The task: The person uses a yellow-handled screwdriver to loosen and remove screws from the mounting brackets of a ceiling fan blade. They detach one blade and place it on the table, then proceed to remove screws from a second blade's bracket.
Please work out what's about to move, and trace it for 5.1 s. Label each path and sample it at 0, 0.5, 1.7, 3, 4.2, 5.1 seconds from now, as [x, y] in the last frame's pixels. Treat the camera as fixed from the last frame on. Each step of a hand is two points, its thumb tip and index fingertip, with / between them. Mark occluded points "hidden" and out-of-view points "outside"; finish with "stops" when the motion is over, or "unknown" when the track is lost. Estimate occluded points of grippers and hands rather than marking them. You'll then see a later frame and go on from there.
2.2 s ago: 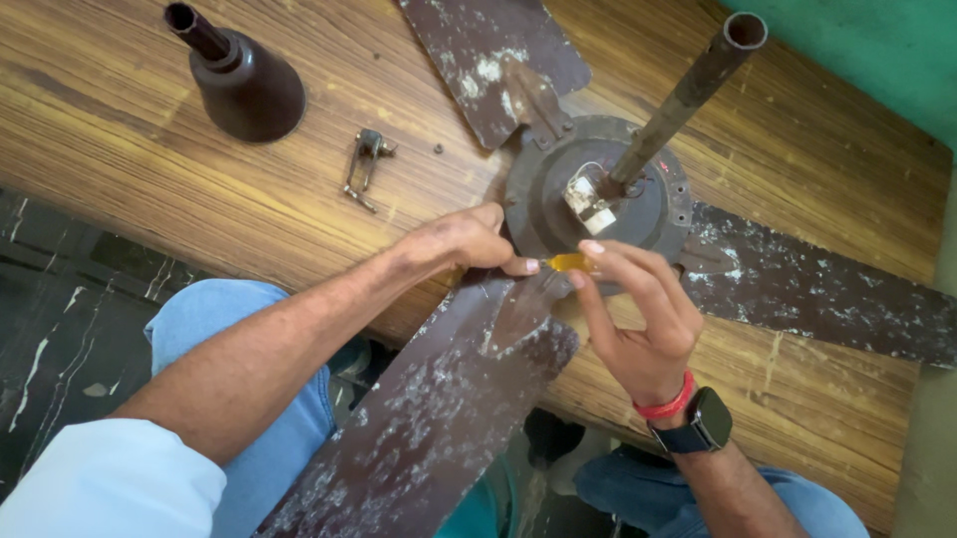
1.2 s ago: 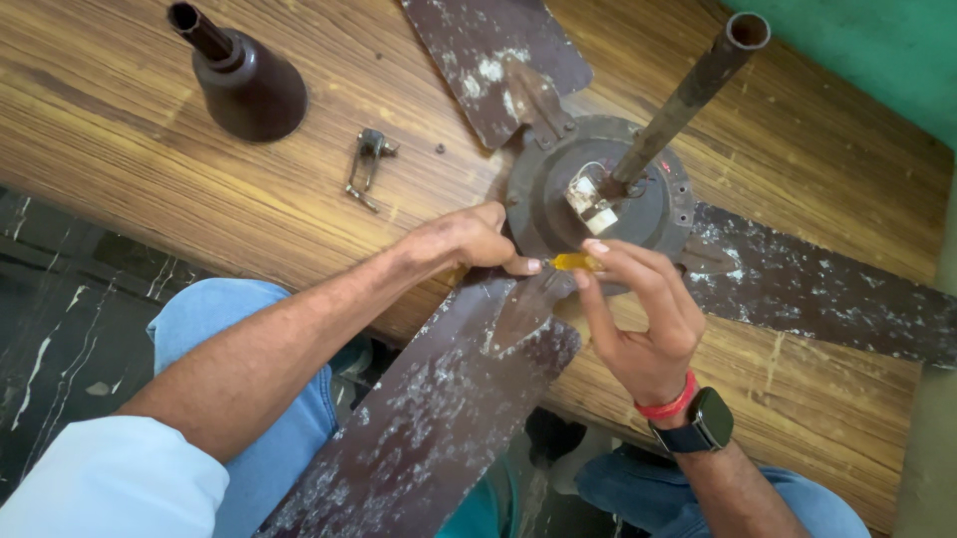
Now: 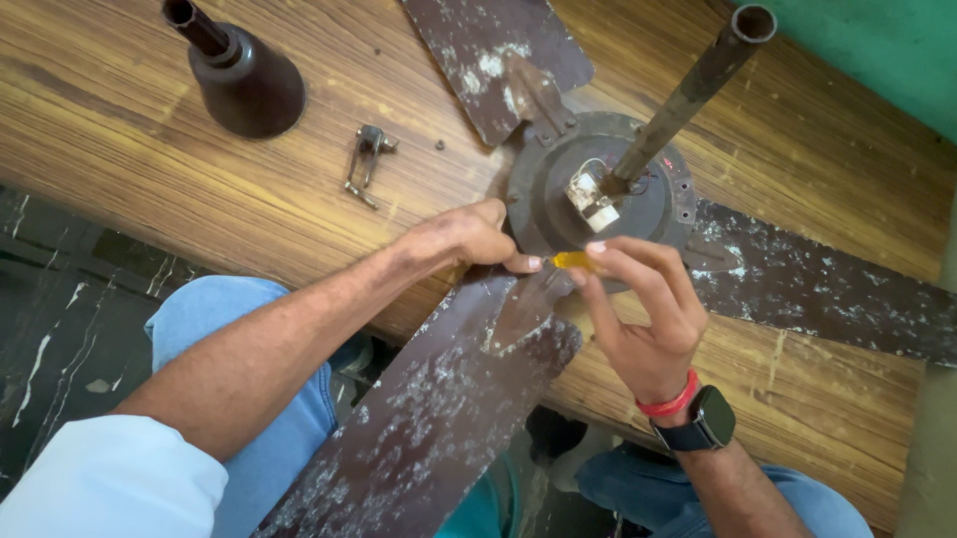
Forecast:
yellow-handled screwdriver: [571, 260] [573, 259] [578, 256] [589, 250] [607, 269] [653, 310]
small metal screw: hidden hidden [546, 264] [546, 264] [571, 263] [622, 318]
left hand: [535, 269]/[531, 243] [536, 266]/[506, 242] [535, 266]/[512, 244] [535, 265]/[531, 248] [535, 264]/[515, 250] [539, 263]/[512, 241]
right hand: [582, 270]/[597, 244] [581, 270]/[598, 241] [591, 265]/[600, 235] [604, 254]/[613, 222] [585, 274]/[581, 260] [633, 333]/[626, 316]

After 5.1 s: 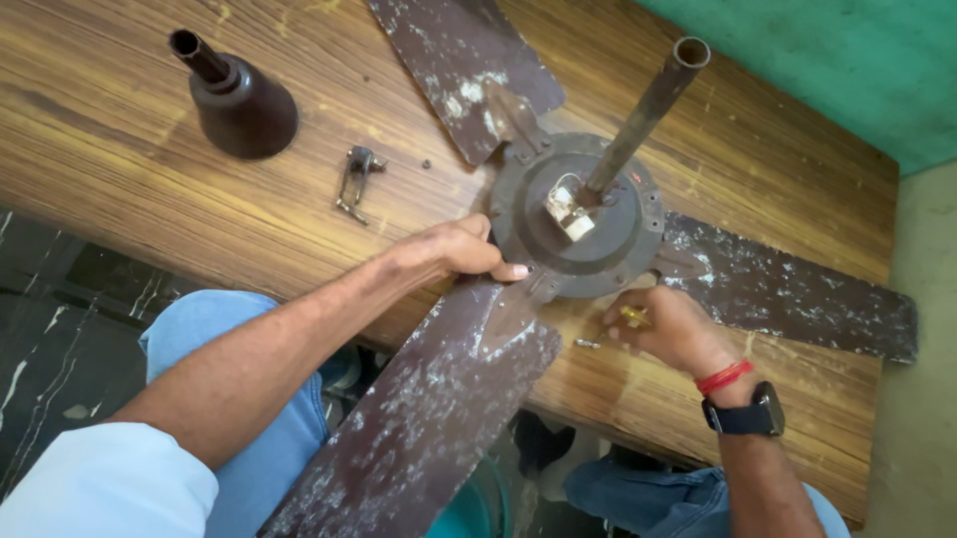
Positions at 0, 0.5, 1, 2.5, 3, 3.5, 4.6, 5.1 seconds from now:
yellow-handled screwdriver: [632, 315] [636, 318] [624, 340] [578, 363] [571, 365] [604, 352] [631, 333] [627, 332]
left hand: [522, 272]/[497, 252] [523, 288]/[514, 274] [520, 281]/[502, 267] [517, 282]/[511, 274] [518, 281]/[507, 266] [518, 284]/[509, 277] [518, 283]/[508, 264] [519, 283]/[503, 262]
right hand: [615, 338]/[608, 321] [615, 333]/[608, 327] [591, 373]/[605, 350] [561, 371]/[566, 354] [555, 373]/[562, 357] [587, 366]/[582, 360] [609, 332]/[613, 318] [601, 337]/[597, 318]

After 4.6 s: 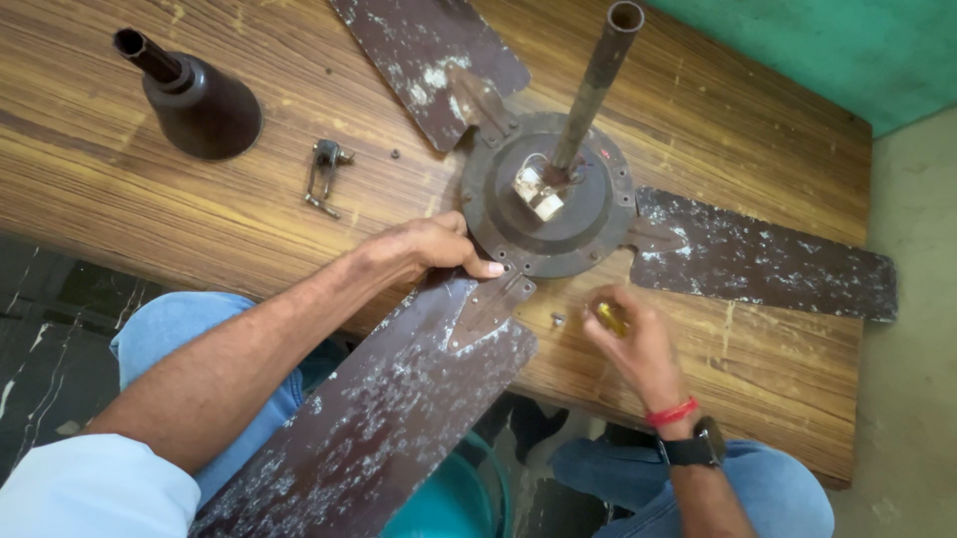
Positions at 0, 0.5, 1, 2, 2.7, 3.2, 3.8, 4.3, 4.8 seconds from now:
yellow-handled screwdriver: [609, 315] [604, 314] [635, 321] [606, 311] [590, 332] [589, 329] [620, 318] [612, 318] [591, 335]
right hand: [586, 316]/[590, 302] [579, 322]/[574, 303] [601, 335]/[611, 324] [580, 314]/[582, 303] [567, 332]/[559, 314] [571, 331]/[564, 320] [596, 319]/[594, 309] [586, 317]/[586, 305] [563, 335]/[564, 321]

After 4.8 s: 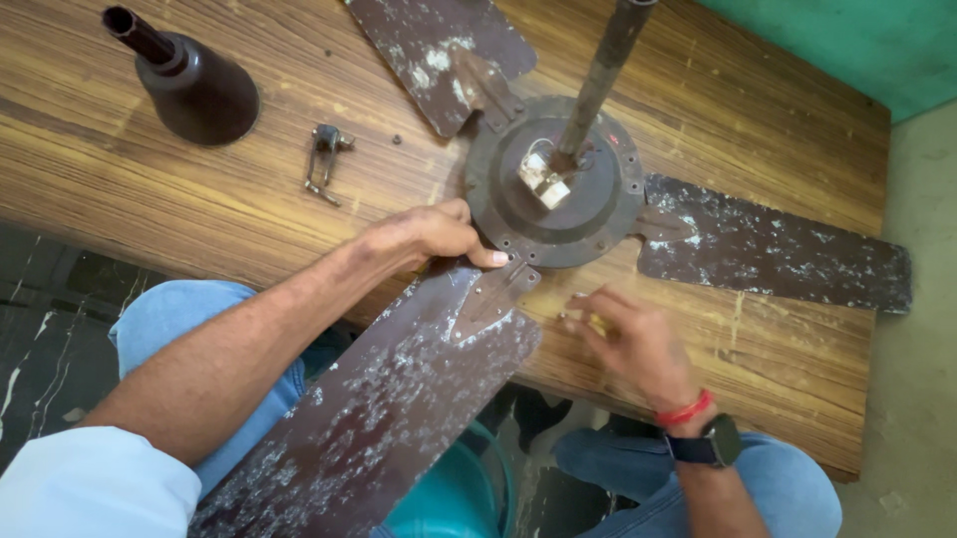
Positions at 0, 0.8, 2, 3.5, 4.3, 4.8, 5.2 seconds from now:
yellow-handled screwdriver: [598, 324] [626, 312] [682, 308] [676, 309] [679, 313] [713, 286] [675, 87]
brown fan blade with chipped paint: [378, 411] [375, 411] [143, 359] [30, 184] [89, 138] [57, 115] [57, 115]
left hand: [499, 262]/[480, 239] [497, 262]/[494, 254] [455, 272]/[469, 260] [343, 195]/[343, 193] [379, 223]/[382, 220] [514, 161]/[509, 141] [535, 143]/[515, 103]
right hand: [570, 325]/[571, 310] [605, 317]/[606, 307] [649, 298]/[663, 280] [648, 303]/[657, 280] [651, 307]/[656, 284] [722, 282]/[725, 232] [678, 83]/[721, 53]

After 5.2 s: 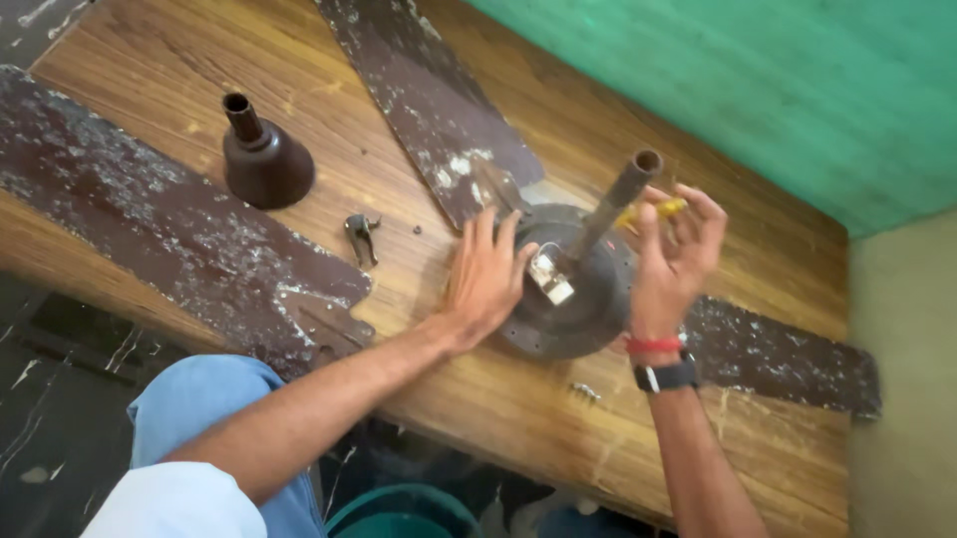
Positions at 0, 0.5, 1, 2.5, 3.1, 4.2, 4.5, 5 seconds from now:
yellow-handled screwdriver: [646, 212] [570, 176] [570, 172] [567, 172] [554, 171] stops
right hand: [648, 209]/[681, 189] [571, 169]/[603, 138] [571, 169]/[597, 129] [576, 169]/[595, 130] [559, 161]/[569, 133] [562, 160]/[571, 124] [567, 161]/[573, 126] [564, 158]/[578, 116]

